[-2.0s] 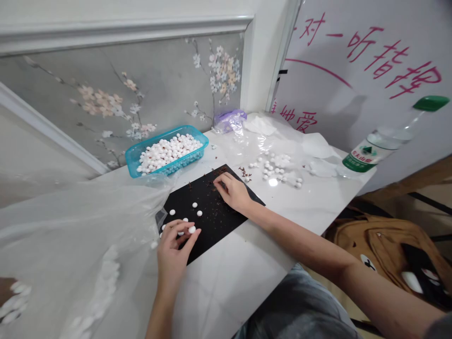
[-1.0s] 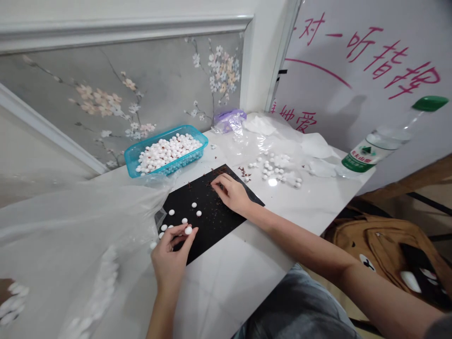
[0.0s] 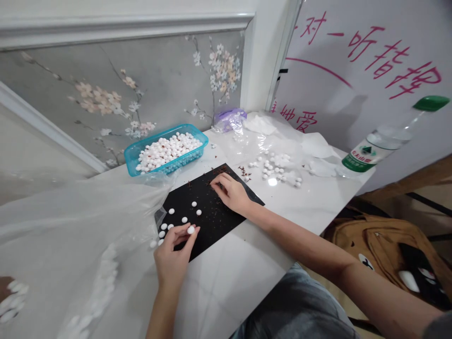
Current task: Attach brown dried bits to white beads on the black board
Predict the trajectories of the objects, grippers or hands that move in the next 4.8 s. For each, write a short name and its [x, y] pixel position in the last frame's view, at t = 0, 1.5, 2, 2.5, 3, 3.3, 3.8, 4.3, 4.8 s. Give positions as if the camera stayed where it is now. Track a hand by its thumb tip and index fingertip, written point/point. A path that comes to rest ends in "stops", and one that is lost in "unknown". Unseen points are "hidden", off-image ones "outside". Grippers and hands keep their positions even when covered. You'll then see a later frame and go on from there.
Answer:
left hand: [197, 230]/[189, 228] [200, 230]/[200, 222] [199, 232]/[201, 225] [200, 236]/[202, 226] [190, 231]/[192, 222] [184, 229]/[186, 220] [185, 227]/[180, 220] [190, 226]/[188, 222] [188, 227]/[188, 224]
right hand: [215, 185]/[212, 187] [290, 141]/[277, 132] unknown

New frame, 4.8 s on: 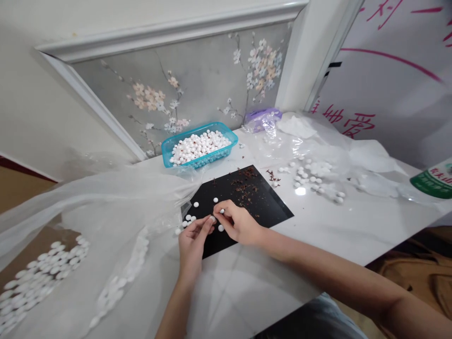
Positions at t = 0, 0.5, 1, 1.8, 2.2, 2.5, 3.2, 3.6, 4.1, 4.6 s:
white bead: [212, 218] [201, 213] [197, 213] [201, 214] [212, 218] stops
left hand: [212, 220]/[211, 217] [201, 216]/[199, 213] [196, 216]/[196, 213] [201, 216]/[201, 213] [211, 220]/[211, 215] [214, 221]/[213, 217] [213, 221]/[213, 217] stops
right hand: [219, 216]/[218, 214] [219, 213]/[215, 213] [223, 212]/[226, 216] [223, 215]/[223, 217] [218, 210]/[218, 210] [218, 211]/[218, 215] [216, 215]/[217, 219] [216, 220]/[214, 218] [214, 221]/[210, 218] [214, 223]/[210, 221]

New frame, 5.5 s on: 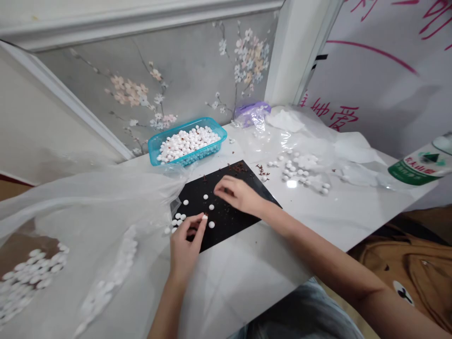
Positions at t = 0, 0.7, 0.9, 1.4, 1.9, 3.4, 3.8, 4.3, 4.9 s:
white bead: hidden hidden hidden [185, 221] [200, 217] [200, 218] [192, 216] [194, 218] [196, 208]
left hand: [205, 221]/[204, 216] [193, 225]/[190, 219] [189, 228]/[189, 224] [189, 223]/[189, 220] [201, 219]/[200, 214] [199, 222]/[200, 217] [193, 219]/[192, 217] [196, 221]/[195, 216] [152, 277]/[153, 254]
right hand: [217, 193]/[217, 195] [234, 177]/[233, 178] [232, 177]/[231, 179] [228, 179]/[227, 181] [207, 210]/[205, 211] [203, 222]/[200, 218] [219, 190]/[216, 189] [228, 184]/[222, 180] [228, 181]/[222, 183]

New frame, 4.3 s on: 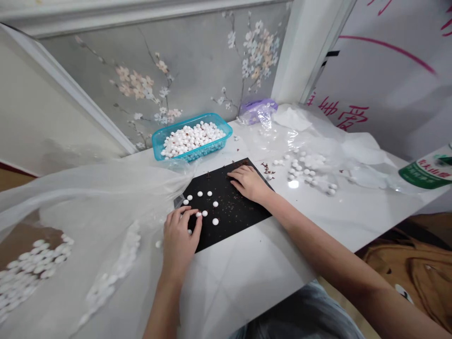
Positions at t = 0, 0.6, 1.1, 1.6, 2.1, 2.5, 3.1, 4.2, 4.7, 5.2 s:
white bead: [198, 214] [200, 203] stops
white bead: [189, 232] [189, 232] [194, 225] [199, 219] [203, 218] [204, 218] [202, 218] [197, 219] [200, 225] [200, 222]
white bead: hidden [166, 231] [166, 231] [166, 231] [166, 231] [166, 231] [166, 231] [166, 231] [179, 222] [189, 214]
left hand: [200, 217]/[198, 212] [155, 271]/[156, 248] [206, 268]/[215, 254] [205, 219]/[197, 212] [205, 222]/[201, 216] [207, 223]/[202, 220] [203, 220]/[200, 220] [197, 221]/[196, 220] [201, 227]/[200, 226] [195, 228]/[197, 217]
right hand: [232, 181]/[227, 177] [233, 177]/[227, 180] [233, 177]/[226, 178] [228, 184]/[219, 180] [218, 199]/[211, 194] [210, 215]/[204, 211] [207, 224]/[205, 213] [197, 231]/[202, 228] outside [169, 264]/[165, 248]

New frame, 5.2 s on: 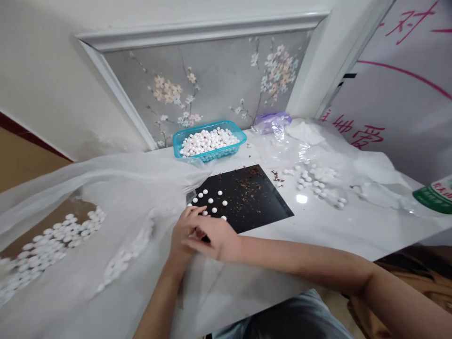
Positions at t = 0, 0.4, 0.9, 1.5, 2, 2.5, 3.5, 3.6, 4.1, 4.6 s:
white bead: [204, 207] [213, 200] hidden hidden hidden hidden hidden hidden hidden hidden
left hand: [205, 220]/[207, 211] [206, 216]/[203, 204] [212, 217]/[212, 209] [215, 217]/[214, 210] [214, 217]/[215, 209] [214, 216]/[212, 211] [212, 217]/[210, 214] stops
right hand: [182, 245]/[180, 231] [205, 210]/[210, 196] [249, 170]/[248, 168] [253, 166]/[251, 165] [230, 184]/[224, 184] [219, 208]/[210, 200] [215, 215]/[217, 201] [213, 217]/[217, 202] [214, 216]/[217, 207] [221, 220]/[217, 209]

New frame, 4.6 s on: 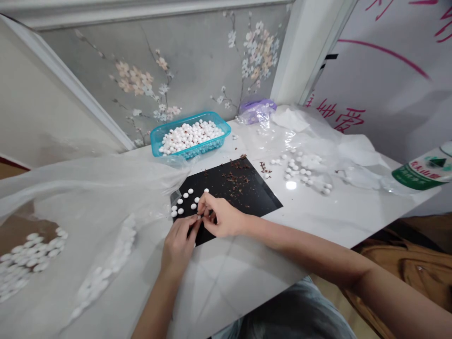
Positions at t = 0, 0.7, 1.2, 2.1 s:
white bead: [194, 244] [194, 244] [195, 277] [186, 212]
left hand: [198, 223]/[199, 220] [191, 214]/[191, 214] [200, 287]/[202, 278] [201, 207]/[200, 206]
right hand: [207, 223]/[201, 212] [198, 215]/[197, 210] [196, 217]/[196, 213] [200, 212]/[188, 197]

